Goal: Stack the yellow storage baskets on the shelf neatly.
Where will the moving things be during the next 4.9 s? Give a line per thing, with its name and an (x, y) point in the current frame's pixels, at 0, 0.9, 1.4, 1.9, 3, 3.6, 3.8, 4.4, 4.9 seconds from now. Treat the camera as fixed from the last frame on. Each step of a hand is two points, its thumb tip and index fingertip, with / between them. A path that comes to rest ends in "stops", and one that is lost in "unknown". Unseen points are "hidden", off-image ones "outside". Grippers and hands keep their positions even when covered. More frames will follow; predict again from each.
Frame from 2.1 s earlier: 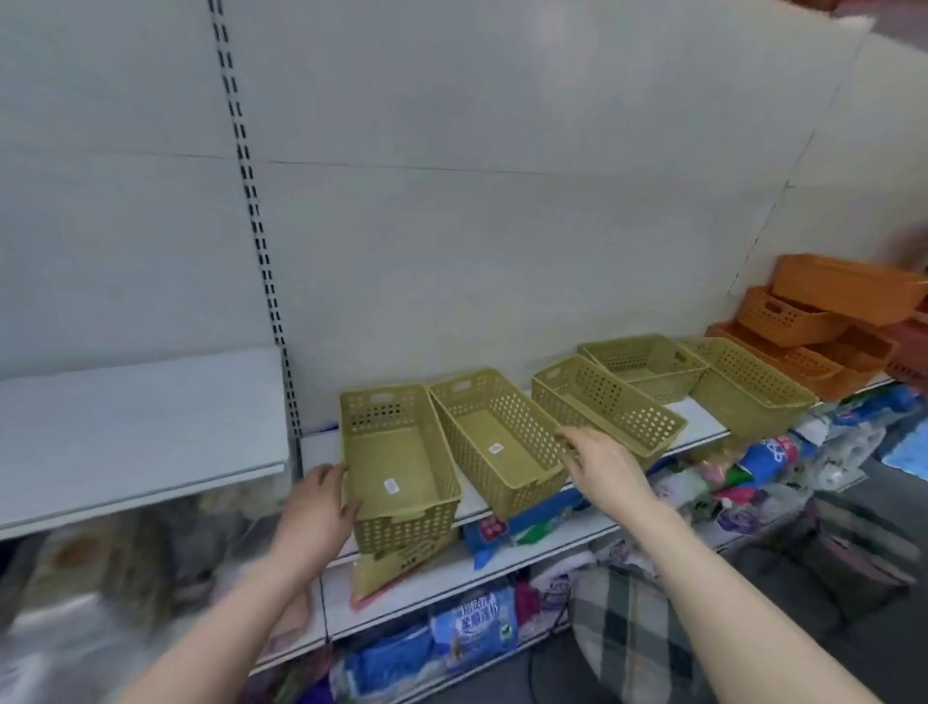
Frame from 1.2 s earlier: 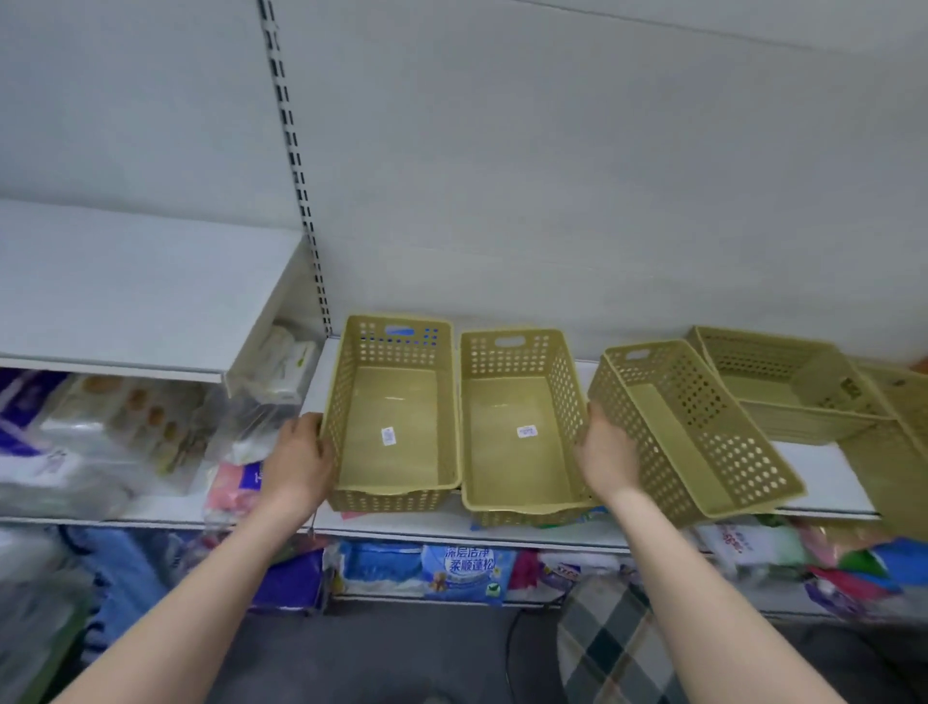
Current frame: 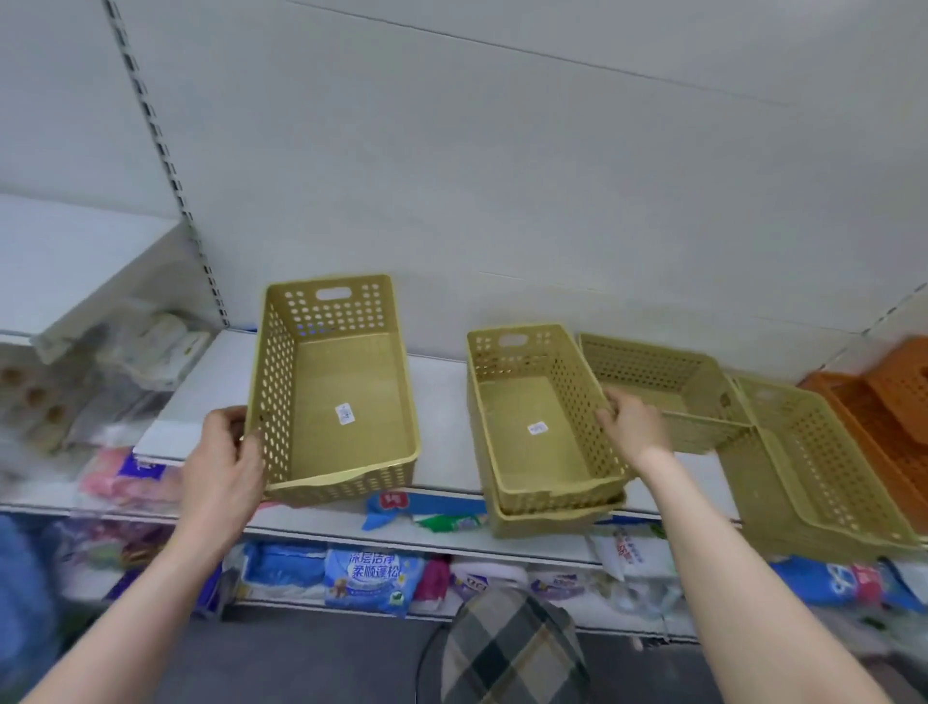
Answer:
yellow perforated storage basket: (335, 389) (473, 302) (518, 380) (504, 407) (510, 409) (516, 425) (514, 427) (639, 476) (709, 463)
yellow perforated storage basket: (542, 414) (500, 456) (500, 456) (503, 422) (524, 425) (527, 439) (523, 439) (653, 483) (732, 473)
yellow perforated storage basket: (548, 464) (548, 464) (548, 464) (499, 442) (518, 443) (521, 453) (517, 454) (641, 494) (719, 485)
yellow perforated storage basket: (664, 392) (664, 392) (664, 392) (664, 392) (650, 368) (508, 401) (515, 408) (642, 464) (710, 445)
yellow perforated storage basket: (809, 467) (809, 467) (809, 467) (809, 467) (809, 467) (809, 467) (809, 467) (809, 467) (789, 468)
left hand: (255, 426)/(249, 415) (376, 332)/(381, 313) (422, 414)/(431, 437) (441, 425)/(448, 425) (454, 421)/(452, 400) (450, 397)/(463, 422) (484, 457)/(472, 423) (590, 453)/(596, 422) (679, 443)/(674, 416)
right hand: (599, 414)/(599, 397) (555, 297)/(529, 324) (576, 397)/(577, 377) (562, 425)/(561, 402) (667, 418)/(663, 401) (573, 404)/(564, 399) (567, 416)/(562, 415) (735, 464)/(712, 469) (877, 502)/(886, 483)

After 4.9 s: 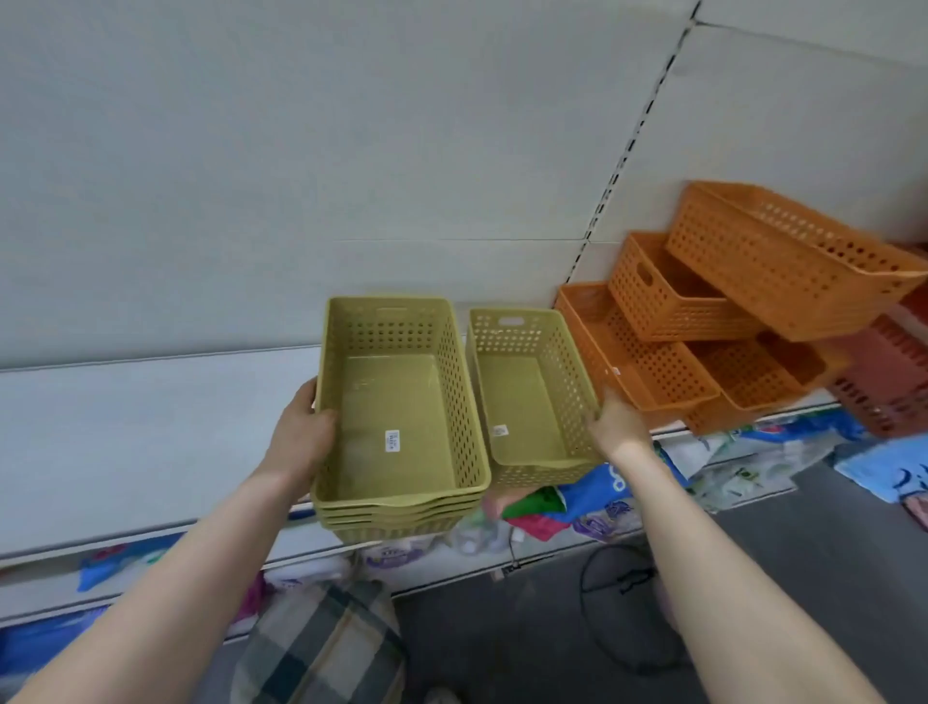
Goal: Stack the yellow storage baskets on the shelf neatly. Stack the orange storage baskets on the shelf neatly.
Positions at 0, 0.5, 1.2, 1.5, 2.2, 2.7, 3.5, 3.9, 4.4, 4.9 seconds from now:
yellow perforated storage basket: (400, 424) (407, 418) (410, 417) (428, 415) (560, 372) stops
yellow perforated storage basket: (400, 437) (410, 432) (411, 433) (429, 430) (561, 384) stops
yellow perforated storage basket: (400, 450) (411, 446) (412, 447) (430, 444) (560, 395) stops
yellow perforated storage basket: (400, 404) (405, 398) (408, 404) (427, 402) (561, 360) stops
yellow perforated storage basket: (534, 395) (563, 304) (406, 381) (425, 382) (560, 344) stops
orange perforated storage basket: (790, 258) (790, 258) (790, 258) (790, 258) (790, 258) (821, 266) (786, 420) (761, 386) (731, 393) (719, 358)
orange perforated storage basket: (674, 295) (674, 295) (674, 295) (674, 295) (674, 295) (674, 295) (674, 295) (699, 254) (774, 267) (838, 305)
left hand: (335, 416)/(342, 382) (342, 412)/(358, 385) (335, 404)/(350, 388) (365, 416)/(366, 383) (521, 366)/(528, 342) (638, 314)/(627, 281) (778, 343)/(774, 321) (756, 370)/(747, 359) (733, 387)/(729, 368) (723, 352)/(696, 353)
right hand: (589, 417)/(603, 393) (641, 340)/(632, 328) (484, 400)/(482, 374) (503, 401)/(502, 377) (696, 296)/(687, 284) (855, 284)/(859, 285) (891, 334)/(873, 322) (797, 310)/(783, 287) (843, 275)/(832, 268) (870, 311)/(875, 290)

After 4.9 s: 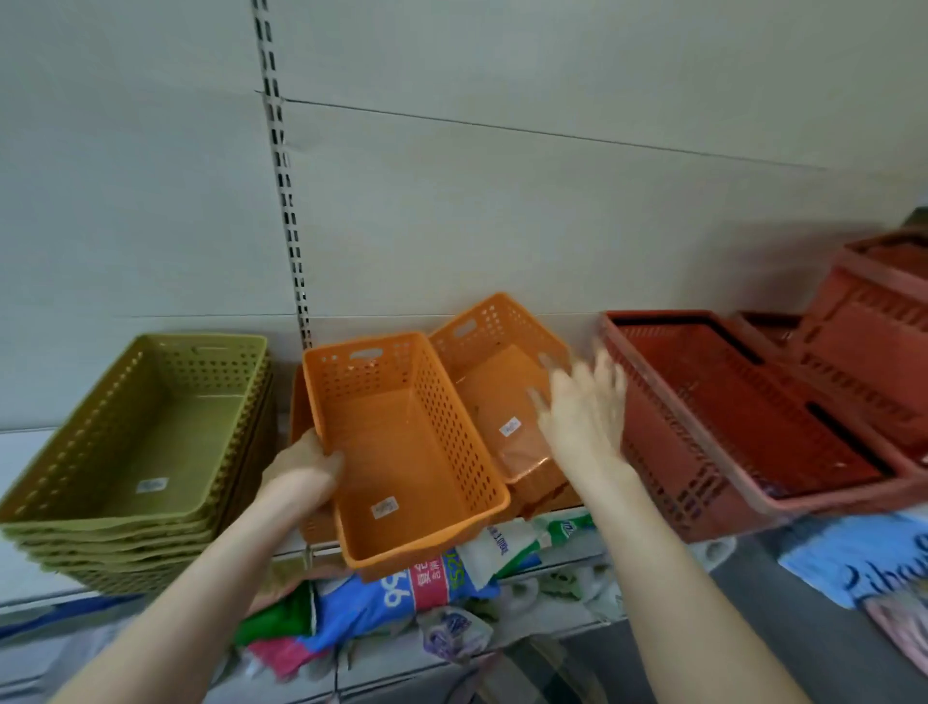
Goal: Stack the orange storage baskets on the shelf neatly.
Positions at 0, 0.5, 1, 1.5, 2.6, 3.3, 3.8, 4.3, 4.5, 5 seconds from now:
orange perforated storage basket: (402, 447) (413, 442) (424, 460) (412, 455) (385, 472) (380, 473) (405, 474) (504, 476) (566, 469) (556, 465)
orange perforated storage basket: (508, 385) (551, 296) (415, 429) (405, 433) (382, 442) (373, 452) (404, 457) (504, 461) (565, 454) (553, 452)
orange perforated storage basket: (534, 486) (534, 486) (534, 486) (534, 486) (505, 321) (336, 435) (401, 437) (525, 444) (584, 436) (555, 436)
orange perforated storage basket: (481, 470) (481, 470) (481, 470) (481, 470) (481, 470) (481, 470) (548, 423) (580, 352) (664, 299) (639, 348)
left hand: (342, 443)/(333, 443) (351, 440)/(352, 409) (319, 387)/(360, 416) (336, 434)/(344, 424) (309, 436)/(310, 441) (307, 403)/(334, 428) (323, 440)/(330, 402) (431, 455)/(452, 422) (496, 442)/(499, 422) (521, 441)/(515, 431)
right hand: (533, 392)/(554, 367) (627, 362)/(622, 334) (509, 437)/(490, 402) (475, 449)/(467, 429) (607, 365)/(601, 348) (479, 441)/(461, 389) (555, 432)/(579, 404) (644, 381)/(638, 368) (746, 339)/(735, 313) (702, 390)/(689, 385)

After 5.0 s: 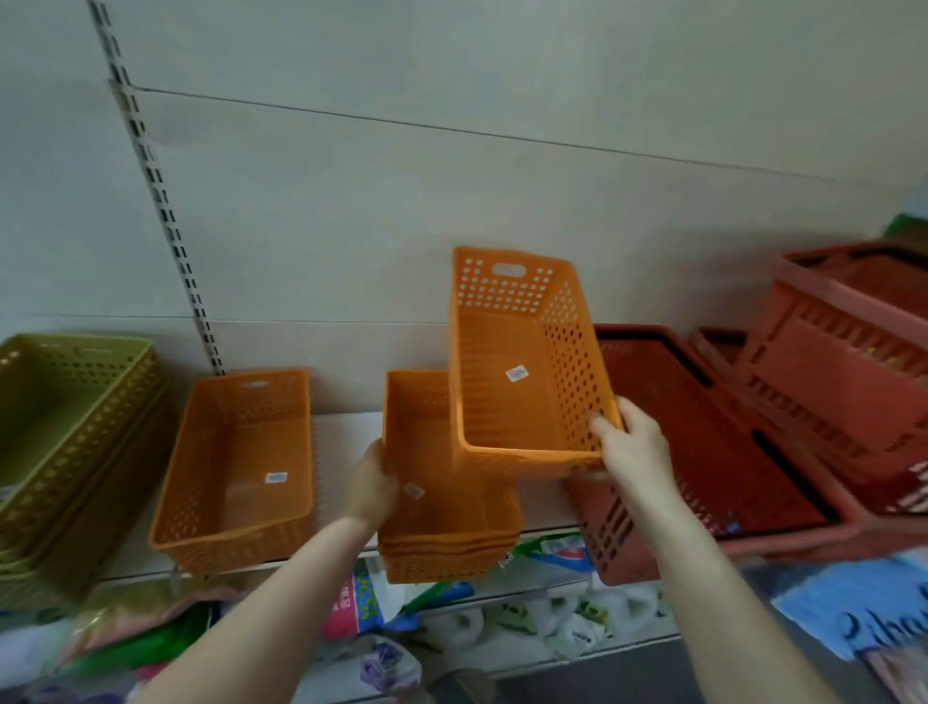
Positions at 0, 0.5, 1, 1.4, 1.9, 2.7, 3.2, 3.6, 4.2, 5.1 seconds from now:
yellow perforated storage basket: (65, 476) (65, 476) (65, 476) (65, 476) (65, 476) (65, 476) (65, 476) (65, 476) (74, 476) (240, 460)
yellow perforated storage basket: (70, 492) (70, 492) (70, 492) (70, 492) (70, 492) (70, 492) (70, 492) (70, 492) (76, 491) (235, 473)
yellow perforated storage basket: (74, 508) (74, 508) (74, 508) (74, 508) (74, 508) (74, 508) (74, 508) (74, 508) (83, 507) (241, 488)
yellow perforated storage basket: (61, 457) (61, 457) (61, 457) (61, 457) (61, 457) (61, 457) (61, 457) (61, 457) (70, 461) (242, 445)
yellow perforated storage basket: (58, 433) (58, 433) (58, 433) (58, 433) (58, 433) (58, 433) (58, 433) (58, 433) (59, 442) (235, 424)
orange perforated storage basket: (442, 491) (392, 474) (392, 474) (392, 474) (392, 474) (401, 471) (387, 467) stops
orange perforated storage basket: (439, 476) (391, 460) (391, 460) (391, 460) (391, 460) (399, 458) (384, 457) (374, 454) (374, 454) (383, 447)
orange perforated storage basket: (435, 459) (391, 446) (391, 446) (391, 446) (391, 446) (398, 445) (382, 447) (371, 445) (371, 445) (382, 432)
orange perforated storage basket: (528, 363) (457, 435) (393, 431) (395, 428) (395, 428) (400, 432) (380, 436) (367, 435) (367, 435) (381, 418)
orange perforated storage basket: (239, 467) (239, 467) (238, 459) (205, 447) (331, 365) (394, 416) (375, 421) (362, 424) (362, 424) (382, 404)
left hand: (400, 462)/(401, 450) (324, 501)/(330, 463) (266, 542)/(294, 499) (240, 537)/(246, 504) (350, 483)/(373, 465) (322, 416)/(353, 439) (328, 448)/(330, 449) (114, 458)/(124, 428) outside (116, 433)/(155, 402)
right hand: (593, 413)/(579, 407) (513, 464)/(516, 454) (447, 453)/(453, 443) (453, 433)/(467, 413) (405, 346)/(416, 341) (449, 422)/(444, 423) (403, 418)/(420, 394) (395, 413)/(398, 375) (65, 459)/(87, 439) (315, 457)/(337, 472)

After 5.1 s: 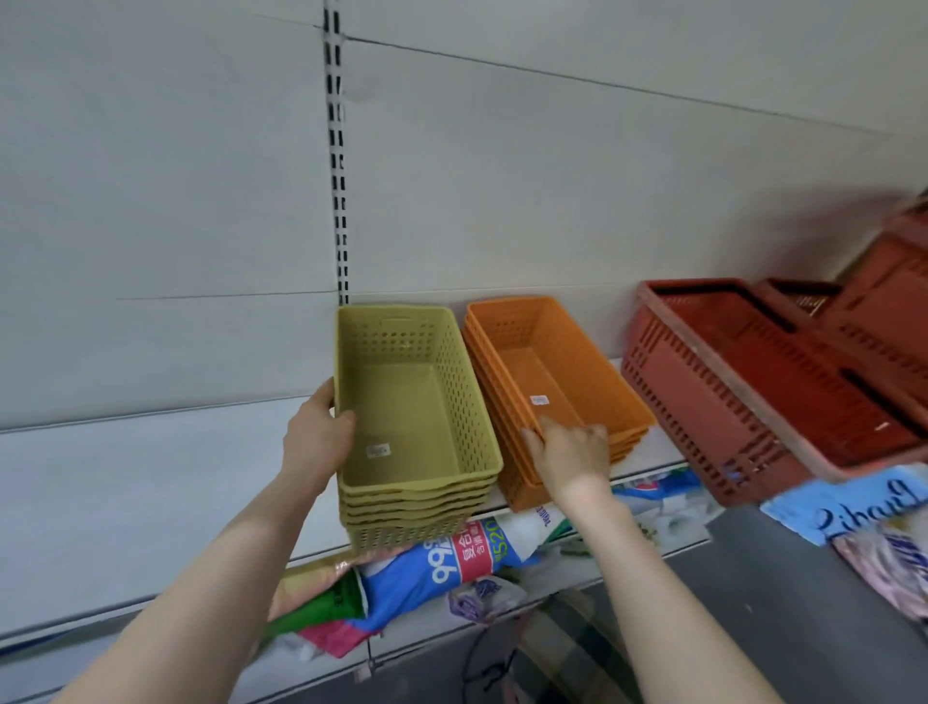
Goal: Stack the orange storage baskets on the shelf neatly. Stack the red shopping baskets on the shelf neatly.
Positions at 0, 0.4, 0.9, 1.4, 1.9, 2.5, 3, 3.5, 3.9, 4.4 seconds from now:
yellow perforated storage basket: (412, 431) (589, 407) stops
yellow perforated storage basket: (412, 417) (594, 391) stops
yellow perforated storage basket: (412, 398) (417, 375) stops
red shopping basket: (754, 389) (754, 389) (754, 389) (785, 396) (802, 396) (864, 478) (886, 478) (846, 429) (880, 425) (880, 425)
red shopping basket: (884, 302) (884, 302) (884, 302) (909, 294) (864, 283) (741, 335) (762, 349) (811, 391) (876, 394) (876, 394)
red shopping basket: (812, 308) (812, 308) (812, 308) (812, 308) (812, 308) (812, 308) (812, 308) (812, 308) (812, 308) (887, 372)
left hand: (345, 416)/(359, 382) (369, 416)/(359, 386) (751, 419)/(744, 387) (799, 422)/(771, 367) (787, 407)/(784, 394) (771, 380)/(805, 403) (768, 389)/(799, 394) (794, 423)/(768, 384) (795, 406)/(763, 366) (885, 377)/(842, 345)
right hand: (526, 423)/(535, 435) (558, 433)/(561, 432) outside outside outside outside outside/(926, 369) (916, 406)/(896, 372) (915, 390)/(893, 369) outside

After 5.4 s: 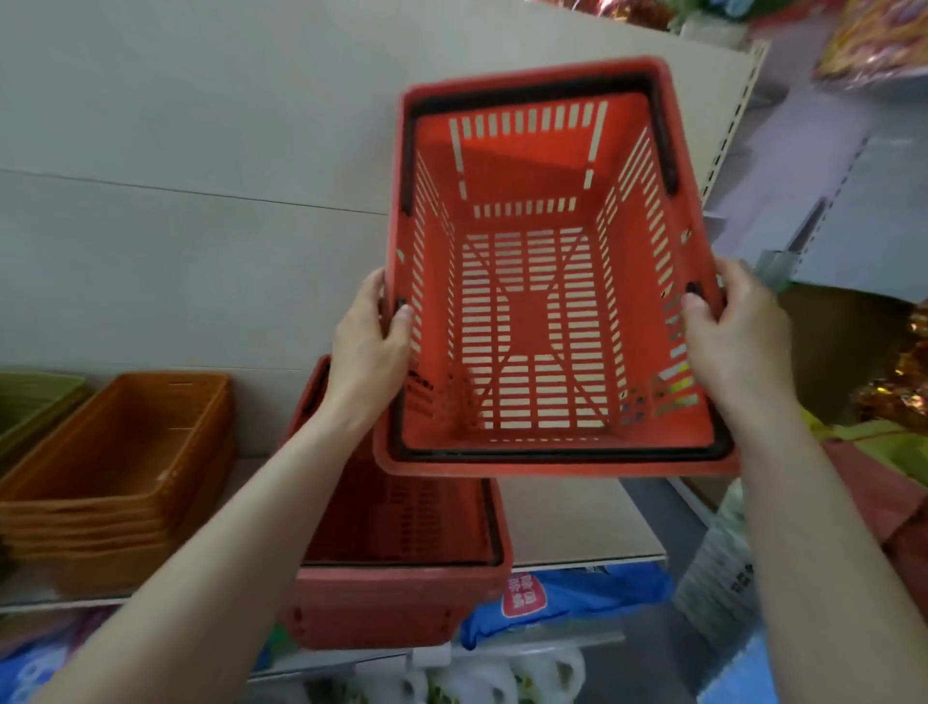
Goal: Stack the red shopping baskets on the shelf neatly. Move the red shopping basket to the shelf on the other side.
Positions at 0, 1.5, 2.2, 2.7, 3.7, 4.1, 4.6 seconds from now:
red shopping basket: (394, 559) (401, 526) (419, 503) (440, 484) (476, 645) outside outside
red shopping basket: (399, 515) (403, 505) (420, 482) (439, 466) (472, 633) outside outside
red shopping basket: (548, 276) (380, 479) (408, 445) (438, 429) (488, 647) outside outside
left hand: (405, 306)/(402, 265) (330, 488)/(305, 468) (379, 472)/(334, 483) (368, 451)/(358, 453) outside/(296, 658) outside unknown
right hand: (694, 293)/(689, 261) (546, 506)/(545, 478) (568, 478)/(577, 440) (528, 414)/(529, 373) (510, 529)/(489, 512) outside outside

